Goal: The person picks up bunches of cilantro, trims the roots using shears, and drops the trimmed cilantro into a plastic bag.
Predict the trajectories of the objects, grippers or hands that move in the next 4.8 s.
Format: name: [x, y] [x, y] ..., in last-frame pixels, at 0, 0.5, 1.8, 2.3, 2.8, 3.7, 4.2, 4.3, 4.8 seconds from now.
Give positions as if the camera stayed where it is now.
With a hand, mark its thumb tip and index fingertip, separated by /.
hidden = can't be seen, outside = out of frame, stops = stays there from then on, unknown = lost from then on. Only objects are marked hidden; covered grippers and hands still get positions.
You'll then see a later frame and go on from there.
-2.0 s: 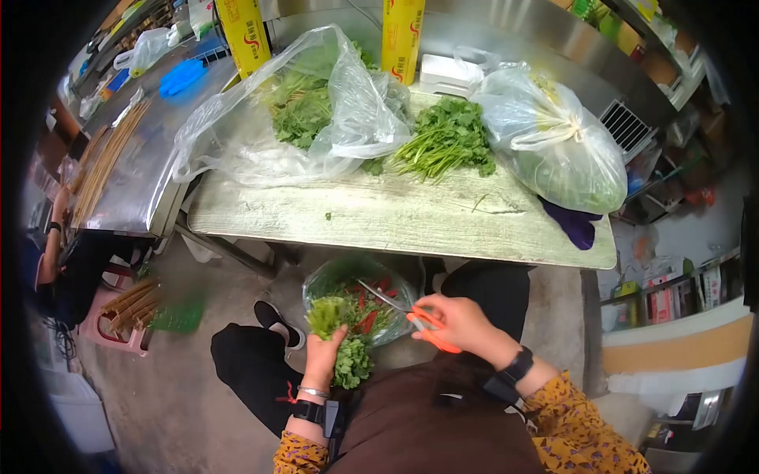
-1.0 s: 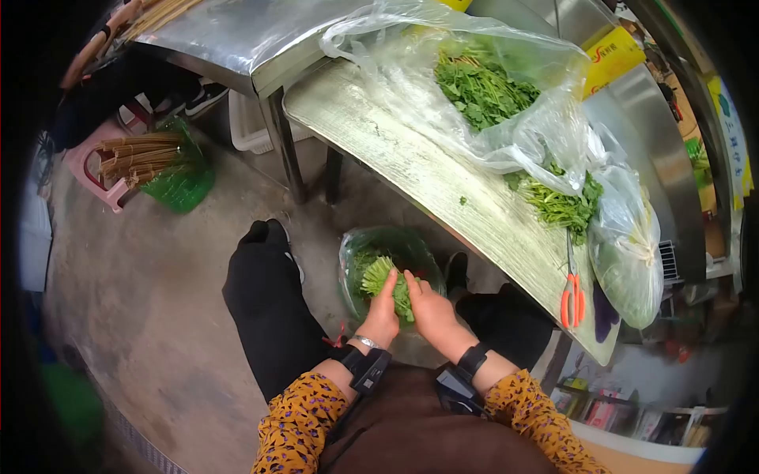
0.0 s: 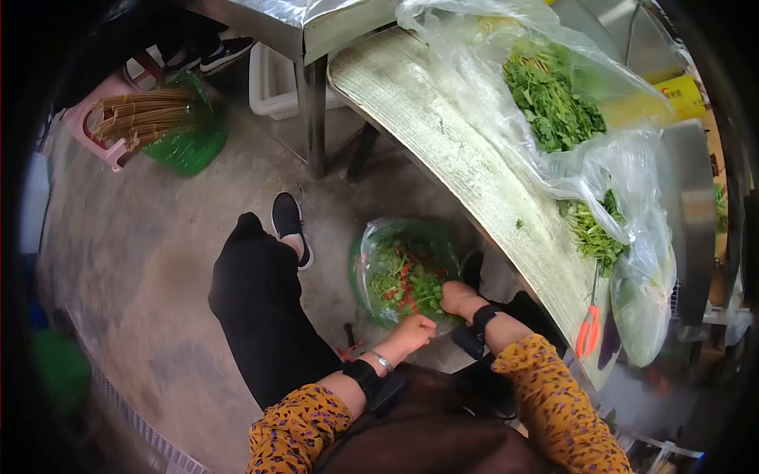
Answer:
cilantro bunch: [432, 296] [444, 307] [454, 366] [449, 343] [435, 355] [439, 369] [443, 380] stops
left hand: [434, 330]/[434, 326] [446, 331]/[434, 327] [457, 369]/[460, 335] [457, 362]/[455, 333] [433, 343]/[446, 342] [447, 369]/[452, 348] [451, 378]/[457, 350] [447, 374]/[452, 346] [439, 365]/[453, 363]
right hand: [442, 303]/[446, 297] [447, 318]/[441, 307] [442, 388]/[434, 367] [442, 350]/[441, 325] [456, 342]/[452, 326] [480, 363]/[477, 354] [476, 375]/[473, 362] [470, 380]/[468, 367] [473, 356]/[465, 348]

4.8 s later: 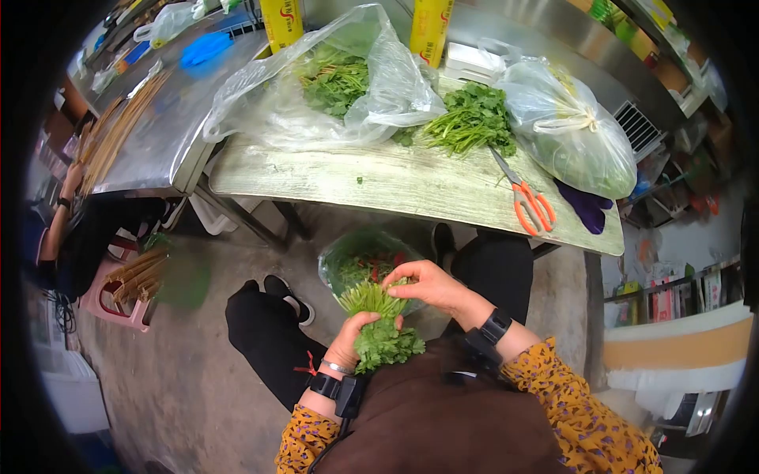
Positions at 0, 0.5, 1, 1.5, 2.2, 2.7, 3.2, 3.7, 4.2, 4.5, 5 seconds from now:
cilantro bunch: [381, 325] [378, 324] [377, 322] [378, 322] [365, 313] [370, 314] [367, 315] [368, 318] [371, 319] [369, 317] [369, 313]
left hand: [374, 315]/[394, 310] [384, 317]/[390, 304] [377, 316]/[386, 308] [378, 313]/[388, 302] [369, 301]/[372, 290] [380, 308]/[380, 293] [378, 311]/[376, 295] [377, 311]/[374, 296] [365, 310]/[383, 302] [359, 307]/[382, 302] [377, 303]/[375, 286]
right hand: [389, 292]/[385, 290] [385, 291]/[384, 289] [393, 256]/[388, 255] [390, 271]/[384, 269] [386, 278]/[388, 274] [376, 268]/[379, 268] [378, 267]/[381, 273] [394, 245]/[395, 243] [378, 295]/[365, 275] [379, 289]/[367, 270] [372, 295]/[376, 261]

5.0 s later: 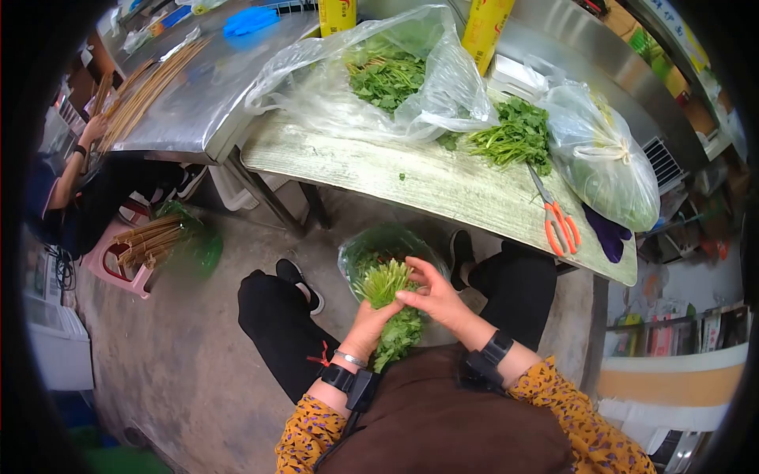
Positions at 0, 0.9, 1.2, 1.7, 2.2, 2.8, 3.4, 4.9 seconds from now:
cilantro bunch: [393, 310] [394, 308] [395, 309] [387, 306] [373, 302] [394, 313] [391, 311] [381, 306]
left hand: [403, 302]/[400, 284] [406, 302]/[403, 285] [405, 303]/[401, 283] [398, 300]/[393, 282] [368, 287]/[370, 282] [401, 299]/[402, 287] [394, 298]/[402, 291] [383, 294]/[381, 286]
right hand: [401, 294]/[407, 260] [407, 277]/[404, 282] [416, 265]/[410, 276] [419, 267]/[411, 275] [423, 291]/[429, 305] [401, 286]/[401, 285] [406, 278]/[404, 281] [442, 247]/[440, 244]

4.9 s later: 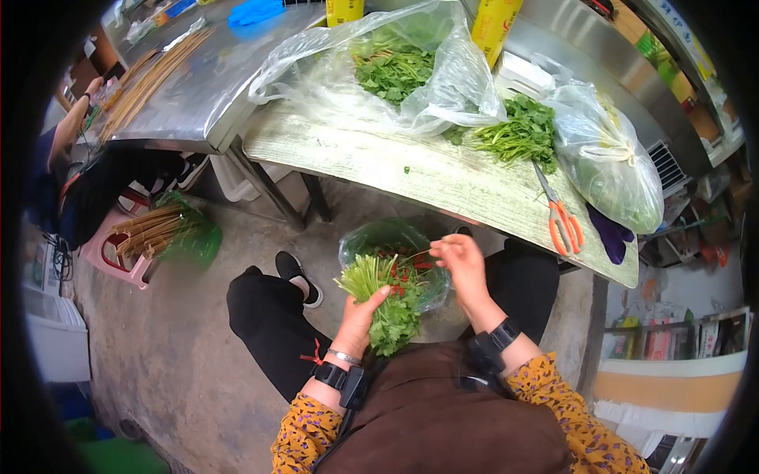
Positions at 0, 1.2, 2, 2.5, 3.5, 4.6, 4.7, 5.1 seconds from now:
cilantro bunch: [382, 301] [420, 296] [519, 124] hidden hidden [520, 129] stops
cilantro bunch: hidden hidden hidden hidden hidden [402, 48] [393, 28] outside
left hand: [385, 288]/[382, 280] [433, 317]/[428, 280] [403, 297]/[400, 279] [377, 240]/[377, 232] [369, 234]/[369, 226] [373, 239]/[373, 230] [373, 240]/[374, 232] [366, 249]/[369, 242]
right hand: [446, 242]/[444, 239] [413, 281]/[410, 266] [524, 154]/[517, 105] [386, 52]/[384, 50] [392, 52]/[396, 42] [404, 35]/[401, 28] [402, 21]/[389, 11] outside

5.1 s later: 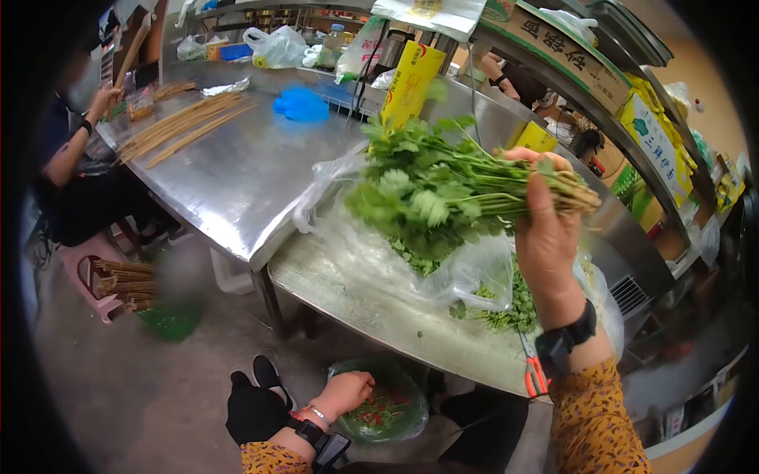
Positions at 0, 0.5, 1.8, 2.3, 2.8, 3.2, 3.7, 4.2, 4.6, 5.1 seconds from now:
cilantro bunch: [468, 187] [421, 435] [388, 438] [385, 439] [358, 433] [366, 438] [380, 438] [379, 436] [382, 441] [382, 444]
left hand: [370, 390]/[372, 383] [356, 397]/[357, 381] [399, 442]/[396, 433] [386, 445]/[375, 432] [357, 444]/[352, 433] [363, 447]/[360, 432] [389, 443]/[388, 435] [388, 443]/[383, 433] [384, 445]/[390, 437] [379, 446]/[392, 441]
right hand: [540, 170]/[534, 162] [411, 412]/[404, 406] [403, 428]/[398, 414] [397, 424]/[400, 422] [410, 403]/[415, 387] [403, 406]/[402, 407] [405, 420]/[395, 413] [412, 411]/[411, 422] [400, 415]/[401, 397] [415, 402]/[408, 408]

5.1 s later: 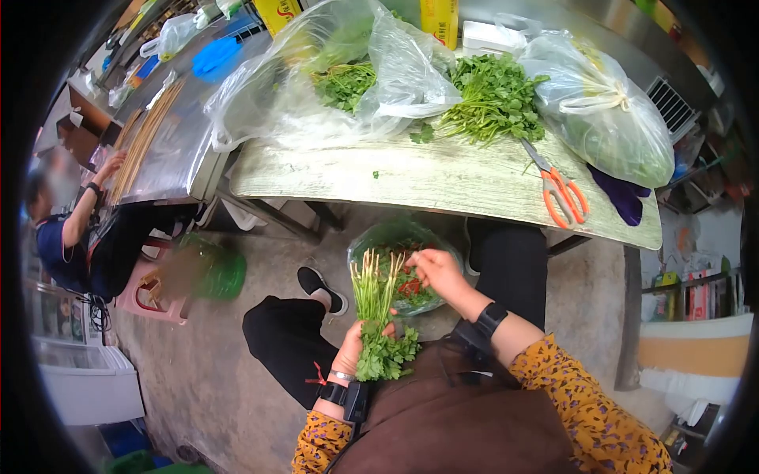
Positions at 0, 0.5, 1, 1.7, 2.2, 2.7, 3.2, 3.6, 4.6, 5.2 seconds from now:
cilantro bunch: [379, 318] [387, 320] [382, 312] [391, 303] [387, 301] [394, 304] [398, 302] [397, 304] [400, 302] [402, 300]
left hand: [374, 320]/[394, 313] [388, 320]/[401, 312] [390, 317]/[393, 306] [382, 300]/[392, 296] [400, 309]/[391, 290] [383, 304]/[384, 294] [386, 311]/[388, 292] [378, 299]/[382, 291] [384, 302]/[388, 290] [381, 297]/[388, 288]
right hand: [415, 259]/[410, 268] [398, 287]/[396, 275] [413, 262]/[421, 245] [403, 280]/[391, 276] [396, 273]/[381, 273] [396, 279]/[398, 282] [395, 277]/[395, 275] [395, 279]/[396, 276] [394, 280]/[389, 274] unknown

